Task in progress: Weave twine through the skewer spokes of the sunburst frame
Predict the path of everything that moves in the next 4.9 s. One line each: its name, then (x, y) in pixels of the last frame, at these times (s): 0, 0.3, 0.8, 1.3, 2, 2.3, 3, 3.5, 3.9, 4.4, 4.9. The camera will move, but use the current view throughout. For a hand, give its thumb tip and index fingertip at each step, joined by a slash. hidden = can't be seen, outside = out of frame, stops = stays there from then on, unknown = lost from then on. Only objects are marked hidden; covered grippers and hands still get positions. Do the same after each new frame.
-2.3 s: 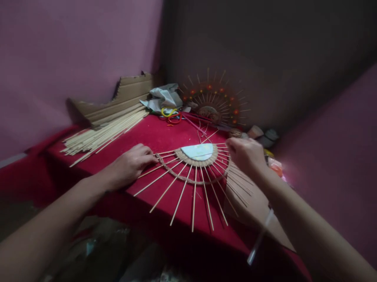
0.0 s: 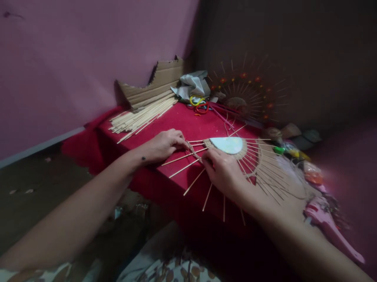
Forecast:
jute twine strand: (201, 160) (189, 165) (179, 167) (165, 163) (165, 168) (166, 169) (176, 167) (206, 167) (208, 171) (214, 176) (211, 189)
left hand: (186, 147)/(191, 151) (185, 147)/(191, 151) (183, 148)/(186, 153) (181, 149)/(185, 153) (182, 149)/(185, 154) (181, 149)/(185, 154) (182, 149)/(185, 154) (184, 148)/(187, 153) (186, 149)/(190, 148) (201, 165)/(203, 161) (204, 168)/(206, 167)
right hand: (205, 160)/(202, 162) (190, 168)/(188, 171) (181, 171)/(177, 174) (162, 172)/(162, 174) (173, 183)/(174, 182) (177, 181)/(175, 179) (192, 179)/(181, 164) (222, 180)/(208, 170) (221, 183)/(208, 174) (220, 183)/(212, 182) (218, 192)/(215, 197)

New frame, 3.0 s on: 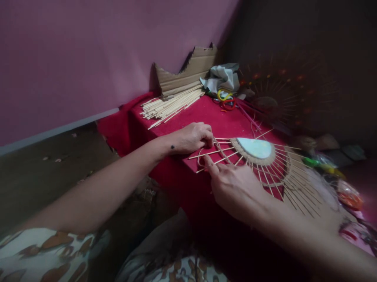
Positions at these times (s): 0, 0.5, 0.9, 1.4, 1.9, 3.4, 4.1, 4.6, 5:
sunburst frame of skewers with white half-circle center: (254, 155) (256, 155) (259, 156) (263, 157) (262, 157) (263, 157) (267, 156) (265, 156) (264, 157)
jute twine strand: (201, 161) (233, 167) (236, 171) (241, 177) (239, 191) (263, 182) (256, 178) (254, 192) (236, 205)
left hand: (209, 143)/(210, 150) (212, 143)/(213, 148) (214, 145)/(217, 144) (230, 164)/(231, 160) (232, 168)/(231, 167) (226, 162)/(232, 154) (238, 169)/(242, 167) (235, 171)/(240, 168) (232, 170)/(239, 169)
right hand: (218, 177)/(205, 159) (251, 184)/(235, 170) (250, 186)/(235, 174) (248, 186)/(237, 183) (247, 196)/(243, 200) (274, 185)/(271, 189) (263, 180)/(258, 183) (262, 198)/(255, 199) (246, 213)/(239, 213)

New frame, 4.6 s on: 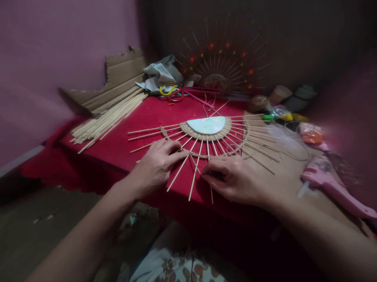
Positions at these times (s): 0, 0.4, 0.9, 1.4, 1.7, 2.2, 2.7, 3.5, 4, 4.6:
jute twine strand: (200, 172) (186, 192) (185, 197) (204, 179) (218, 156) (209, 152) (210, 155) (212, 157) (213, 157) (206, 180)
left hand: (181, 160)/(191, 154) (180, 159)/(190, 155) (181, 160)/(190, 156) (180, 159)/(190, 154) (178, 156)/(186, 146) (166, 137)/(170, 129) (190, 149)/(194, 148) (191, 142)/(193, 143) (200, 152)/(204, 151) (198, 152)/(201, 153)
right hand: (208, 175)/(204, 179) (193, 197)/(193, 199) (192, 208)/(195, 213) (212, 186)/(209, 185) (223, 155)/(218, 150) (212, 152)/(209, 151) (215, 155)/(213, 156) (218, 159)/(215, 162) (219, 159)/(217, 162) (213, 183)/(210, 187)

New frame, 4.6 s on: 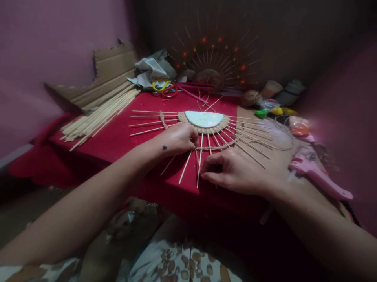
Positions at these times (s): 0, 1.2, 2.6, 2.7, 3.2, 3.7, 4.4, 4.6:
jute twine strand: (200, 172) (196, 185) (226, 144) (226, 144) (218, 151) (218, 151) (217, 161) (219, 160)
left hand: (192, 147)/(195, 148) (191, 146)/(192, 150) (182, 130)/(187, 125) (180, 129)/(186, 123) (180, 123)/(185, 120) (201, 150)/(199, 150) (202, 151)/(202, 149) (200, 149)/(203, 150)
right hand: (207, 175)/(204, 179) (199, 203)/(202, 199) (229, 144)/(229, 150) (230, 144)/(229, 150) (222, 151)/(222, 158) (224, 151)/(222, 156) (224, 163)/(222, 167) (226, 161)/(224, 166)

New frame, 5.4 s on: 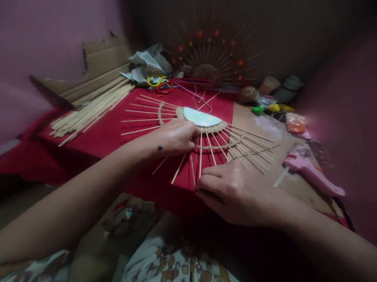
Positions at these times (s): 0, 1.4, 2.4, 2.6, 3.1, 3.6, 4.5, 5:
sunburst frame of skewers with white half-circle center: (200, 125) (200, 125) (199, 120) (198, 119) (197, 120) (196, 121) (192, 116) (190, 114)
jute twine strand: (194, 183) (238, 140) (275, 193) (298, 172) (315, 68) (240, 105) (206, 135) (218, 128)
left hand: (189, 145)/(191, 147) (204, 153)/(200, 150) (198, 140)/(193, 143) (196, 139)/(191, 142) (193, 141)/(190, 144) (191, 140)/(187, 143) (190, 135)/(186, 138) (188, 135)/(186, 138)
right hand: (202, 192)/(204, 197) (243, 139)/(241, 144) (301, 227)/(268, 194) (304, 191)/(289, 182) (319, 67)/(311, 69) (256, 107)/(239, 101) (207, 136)/(204, 137) (214, 115)/(208, 116)

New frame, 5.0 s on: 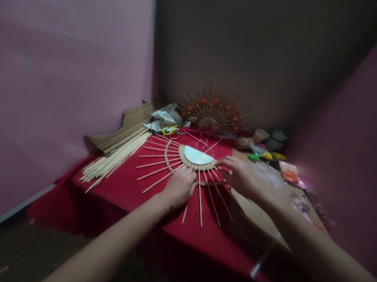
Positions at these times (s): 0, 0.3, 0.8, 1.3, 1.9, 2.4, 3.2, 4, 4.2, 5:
sunburst frame of skewers with white half-circle center: (197, 163) (193, 167) (189, 162) (193, 161) (198, 163) stops
jute twine strand: (226, 180) (226, 180) (226, 180) (226, 180) (211, 187) (217, 187) (221, 222) (226, 224) (226, 224) (234, 181)
left hand: (195, 182)/(193, 185) (193, 184)/(193, 187) (193, 185)/(193, 188) (194, 182)/(194, 184) (195, 180)/(196, 183) (198, 184)/(199, 181) (200, 185)/(197, 184) (214, 190)/(211, 197) (213, 189)/(211, 196) (208, 184)/(214, 184)
right hand: (218, 167)/(212, 167) (182, 136)/(173, 133) (171, 129)/(170, 129) (202, 165)/(200, 167) (216, 188)/(213, 190) (220, 190)/(217, 192) (226, 225)/(223, 230) (231, 231)/(231, 239) (232, 230)/(231, 238) (238, 184)/(237, 186)

